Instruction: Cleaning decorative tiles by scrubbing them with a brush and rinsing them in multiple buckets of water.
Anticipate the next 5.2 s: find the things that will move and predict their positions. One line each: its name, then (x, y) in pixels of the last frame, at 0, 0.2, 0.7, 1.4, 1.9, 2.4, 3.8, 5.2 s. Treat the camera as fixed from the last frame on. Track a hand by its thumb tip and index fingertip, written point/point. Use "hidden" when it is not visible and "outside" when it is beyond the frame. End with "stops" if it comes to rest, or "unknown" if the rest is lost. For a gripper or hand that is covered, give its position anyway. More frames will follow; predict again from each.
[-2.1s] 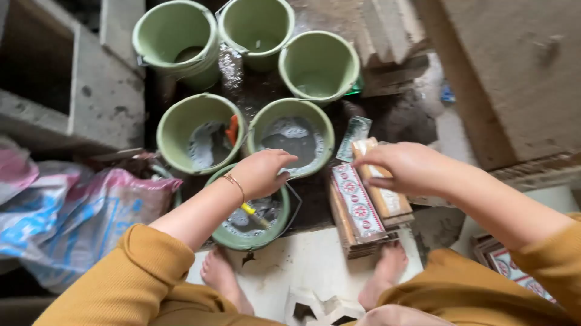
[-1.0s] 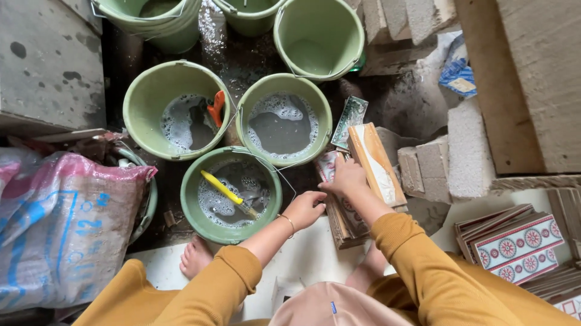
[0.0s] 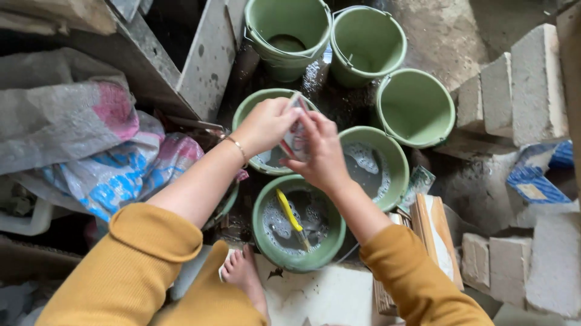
red and white patterned tile: (296, 129) (264, 116) (262, 132) (264, 133) (265, 135) (269, 132) (263, 154) (265, 147)
orange-handled brush: (297, 144) (293, 146) (281, 151) (281, 147) (286, 152) (286, 149) (299, 131) (283, 127)
left hand: (301, 109)/(300, 112) (265, 101)/(266, 98) (252, 114)/(256, 116) (254, 115)/(258, 118) (254, 113)/(255, 117) (263, 131)/(265, 115) (255, 169)/(259, 172) (252, 156)/(255, 157)
right hand: (282, 164)/(300, 111) (284, 138)/(284, 113) (294, 155)/(291, 144) (291, 151)/(288, 146) (291, 157)/(293, 154) (296, 153)/(293, 150) (311, 144)/(309, 132) (282, 132)/(284, 129)

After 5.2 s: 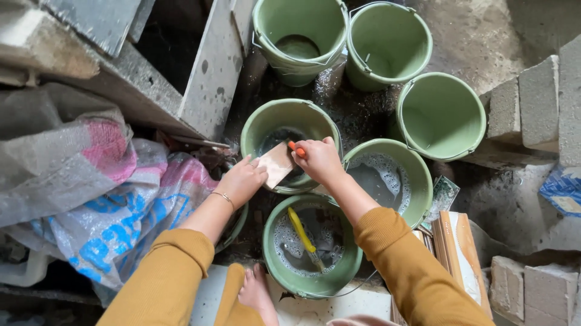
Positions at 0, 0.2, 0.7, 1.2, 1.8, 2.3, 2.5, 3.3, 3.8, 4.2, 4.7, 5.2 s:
red and white patterned tile: (275, 164) (272, 170) (269, 160) (280, 164) (279, 157) (278, 159) (280, 159) (289, 134) (286, 146) (275, 137) (277, 145) (276, 147)
orange-handled brush: (295, 149) (277, 155) (287, 153) (282, 149) (294, 141) (288, 145) (293, 147) (366, 119) (325, 133) (300, 160) (307, 149) (303, 147)
left hand: (262, 175)/(265, 176) (262, 174)/(263, 176) (271, 182)/(266, 165) (269, 182)/(265, 155) (270, 184)/(265, 158) (269, 182)/(266, 162) (276, 179)/(271, 153) (273, 150)/(270, 135) (287, 141)/(288, 129) (270, 136)/(271, 126) (267, 141)/(265, 133) (264, 133)/(266, 135)
right hand: (294, 154)/(296, 150) (274, 155)/(279, 153) (289, 148)/(293, 145) (289, 152)/(289, 146) (297, 149)/(298, 144) (290, 150)/(294, 147) (295, 152)/(298, 148) (391, 142)/(389, 129) (347, 148)/(344, 137) (301, 165)/(304, 161) (328, 150)/(324, 146) (312, 141)/(310, 140)

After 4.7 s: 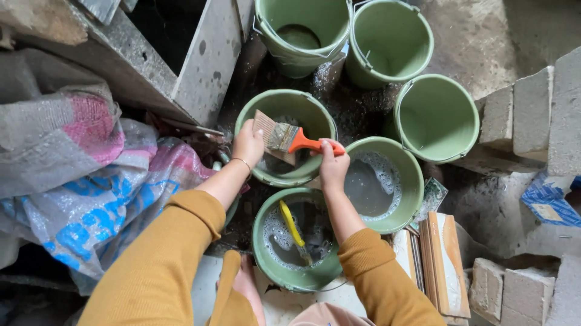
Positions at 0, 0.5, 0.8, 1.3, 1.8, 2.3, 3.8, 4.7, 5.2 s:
red and white patterned tile: (271, 136) (271, 137) (276, 143) (271, 135) (274, 140) (272, 132) (270, 141) (271, 142) (276, 152)
left hand: (261, 131)/(259, 122) (258, 122)/(260, 124) (262, 110)/(264, 119) (263, 111)/(259, 120) (263, 120)/(261, 125) (268, 129)/(268, 128) (256, 145)/(270, 137) (257, 142)/(267, 136) (268, 96)/(270, 93)
right hand: (323, 143)/(319, 140) (309, 133)/(306, 132) (321, 137)/(317, 132) (315, 151)/(314, 146) (313, 137)/(308, 132) (309, 146)/(308, 142) (328, 138)/(322, 133) (316, 144)/(311, 141) (324, 140)/(317, 134)

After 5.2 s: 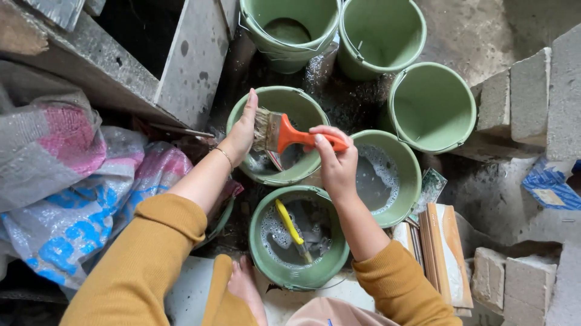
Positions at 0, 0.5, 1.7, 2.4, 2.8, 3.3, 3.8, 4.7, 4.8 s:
red and white patterned tile: (269, 152) (272, 144) (270, 151) (264, 130) (262, 146) (269, 129) (262, 124) (282, 150) (281, 150)
orange-handled brush: (292, 135) (288, 153) (297, 153) (289, 155) (298, 125) (285, 154) (315, 161) (346, 219) (364, 194)
left hand: (257, 96)/(260, 92) (274, 144)/(271, 124) (257, 147)/(267, 138) (256, 109)/(266, 124) (259, 114)/(265, 126) (267, 127)/(267, 119) (236, 107)/(233, 102) (251, 148)/(244, 141) (243, 147)/(241, 141)
right hand: (316, 139)/(308, 133) (291, 160)/(293, 153) (299, 156)/(302, 153) (302, 155)/(298, 149) (327, 123)/(321, 121) (296, 149)/(295, 148) (328, 164)/(327, 159) (337, 222)/(337, 215) (353, 195)/(353, 186)

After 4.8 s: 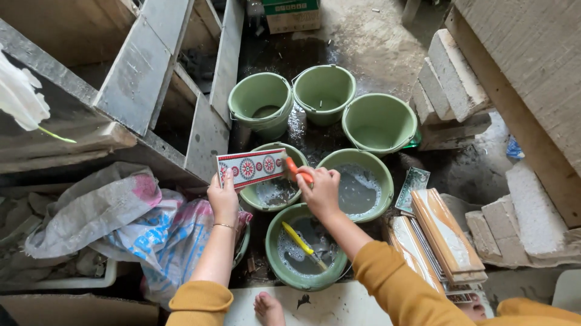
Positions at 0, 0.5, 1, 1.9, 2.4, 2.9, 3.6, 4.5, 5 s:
red and white patterned tile: (252, 168) (262, 170) (257, 178) (280, 225) (286, 225) (283, 225) (294, 228) (290, 224) (286, 229)
yellow-handled brush: (304, 245) (304, 245) (304, 245) (315, 222) (306, 222) (306, 219) (305, 203) (319, 242) (302, 222)
left hand: (228, 169)/(229, 169) (247, 172)/(245, 170) (231, 179)/(231, 177) (266, 209)/(265, 210) (274, 214)/(277, 218) (265, 216)/(275, 221) (301, 220)/(299, 214) (267, 215)/(275, 218) (271, 214)/(278, 217)
right hand: (297, 177)/(297, 172) (301, 177)/(300, 172) (302, 177)/(304, 171) (308, 228)/(308, 221) (304, 221)/(302, 216) (306, 216)/(304, 211) (305, 202)/(303, 195) (318, 246)/(319, 240) (302, 219)/(300, 213)

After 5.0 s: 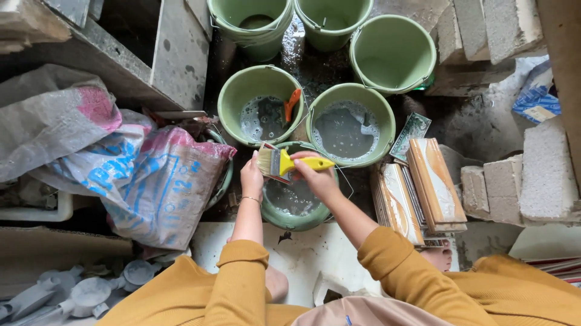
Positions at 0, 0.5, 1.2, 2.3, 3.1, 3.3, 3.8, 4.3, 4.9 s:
red and white patterned tile: (272, 168) (273, 166) (302, 170) (272, 174) (277, 180) (276, 177) (280, 166) (276, 166) (282, 176)
yellow-handled brush: (292, 163) (294, 166) (341, 143) (302, 176) (301, 176) (307, 192) (312, 164) (302, 169) (316, 179)
left hand: (257, 151)/(264, 155) (259, 150)/(263, 154) (298, 152)/(295, 157) (260, 147)/(275, 151) (275, 154)/(275, 158) (270, 165)/(271, 158) (265, 152)/(268, 145) (262, 155)/(267, 144) (273, 171)/(278, 158)
right hand: (295, 162)/(292, 154) (297, 166)/(293, 160) (347, 136)/(341, 137) (310, 173)/(308, 171) (307, 175)/(304, 171) (309, 198)/(309, 192) (316, 164)/(314, 159) (298, 169)/(294, 167) (316, 183)/(317, 179)

